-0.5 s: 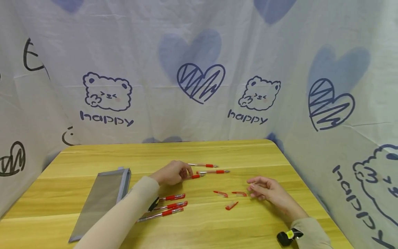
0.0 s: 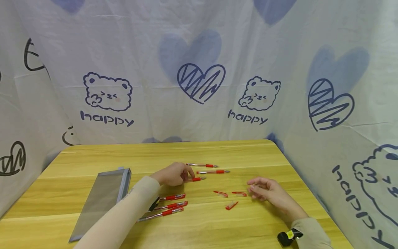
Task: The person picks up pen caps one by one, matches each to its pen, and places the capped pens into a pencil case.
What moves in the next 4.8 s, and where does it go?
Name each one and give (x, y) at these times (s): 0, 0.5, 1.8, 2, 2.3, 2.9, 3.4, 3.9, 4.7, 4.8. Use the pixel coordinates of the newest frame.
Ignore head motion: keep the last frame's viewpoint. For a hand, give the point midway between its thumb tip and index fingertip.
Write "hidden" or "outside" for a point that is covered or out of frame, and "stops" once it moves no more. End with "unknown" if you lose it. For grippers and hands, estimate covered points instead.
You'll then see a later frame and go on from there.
clear pen with red grip: (192, 180) (190, 182) (189, 189) (188, 190) (188, 191) (186, 192) stops
left hand: (187, 177) (187, 180) (185, 188) (184, 189) (183, 190) (182, 191) (181, 190) (182, 192) stops
right hand: (244, 182) (241, 187) (238, 191) (238, 191) (238, 191) (238, 192) (238, 192) (239, 192) (236, 188) (235, 188)

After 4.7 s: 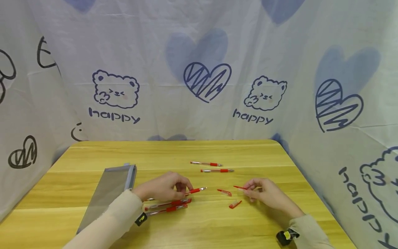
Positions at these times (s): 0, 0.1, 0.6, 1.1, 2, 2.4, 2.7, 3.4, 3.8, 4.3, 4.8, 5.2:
clear pen with red grip: (189, 192) (190, 192) (190, 193) (192, 193) (196, 195) (198, 196) (200, 196) stops
red pen cap: (241, 188) (240, 187) (237, 187) (233, 188) (226, 191) (224, 192) (221, 193) (219, 195) stops
left hand: (188, 191) (188, 191) (188, 191) (190, 192) (194, 193) (196, 193) (199, 193) (201, 195) stops
right hand: (240, 187) (239, 187) (236, 186) (233, 186) (226, 188) (225, 188) (222, 189) (220, 192) stops

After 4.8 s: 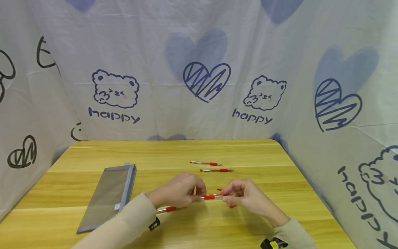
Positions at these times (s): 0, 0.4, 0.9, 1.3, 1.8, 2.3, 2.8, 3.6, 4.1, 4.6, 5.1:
clear pen with red grip: (203, 197) (202, 198) (198, 195) (195, 192) (188, 188) (179, 185) (175, 185) stops
red pen cap: (219, 196) (219, 196) (215, 192) (210, 189) (202, 184) (192, 181) (187, 182) stops
left hand: (202, 195) (202, 196) (197, 193) (194, 190) (188, 186) (180, 182) (174, 182) (173, 182) (173, 181) (180, 177) (190, 172)
right hand: (220, 193) (219, 191) (221, 190) (225, 190) (231, 191) (235, 192) (237, 192) (239, 192) (241, 191) stops

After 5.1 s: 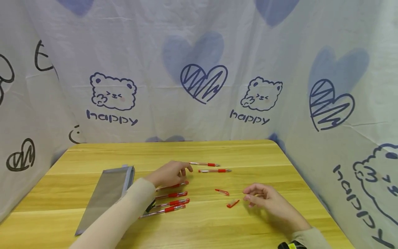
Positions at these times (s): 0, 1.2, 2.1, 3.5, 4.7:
clear pen with red grip: (215, 171) (215, 171) (216, 170) (222, 176) (217, 177)
left hand: (188, 173) (201, 169) (211, 169) (220, 173) (217, 174)
right hand: (241, 190) (242, 188) (250, 187) (259, 189) (255, 187)

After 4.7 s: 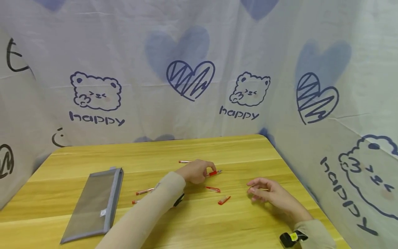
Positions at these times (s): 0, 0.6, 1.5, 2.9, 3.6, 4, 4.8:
clear pen with red grip: (207, 175) (203, 172) (193, 175) (177, 184) (164, 187) (160, 188) (158, 189)
red pen cap: (214, 190) (214, 190) (214, 190) (213, 189) (212, 187) (210, 186) (208, 181)
left hand: (207, 172) (203, 168) (192, 171) (174, 181) (162, 184) (159, 185) (157, 186)
right hand: (245, 183) (239, 183) (224, 183) (214, 186) (209, 185) (209, 185) (207, 181)

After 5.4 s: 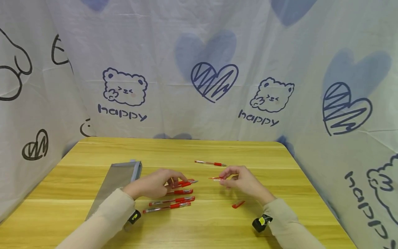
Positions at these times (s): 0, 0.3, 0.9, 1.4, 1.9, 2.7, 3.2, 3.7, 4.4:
clear pen with red grip: (178, 185) (181, 186) (185, 187) (189, 188) (187, 185) (189, 186) (190, 186) (190, 187) (186, 184)
red pen cap: (218, 179) (214, 180) (206, 182) (204, 184) (204, 182) (206, 182) (207, 182) (205, 182) (203, 182)
left hand: (178, 182) (179, 182) (182, 182) (187, 184) (189, 184) (192, 184) (192, 184) (192, 185) (189, 183)
right hand: (218, 177) (215, 178) (209, 180) (207, 180) (205, 179) (206, 180) (206, 180) (204, 180) (202, 179)

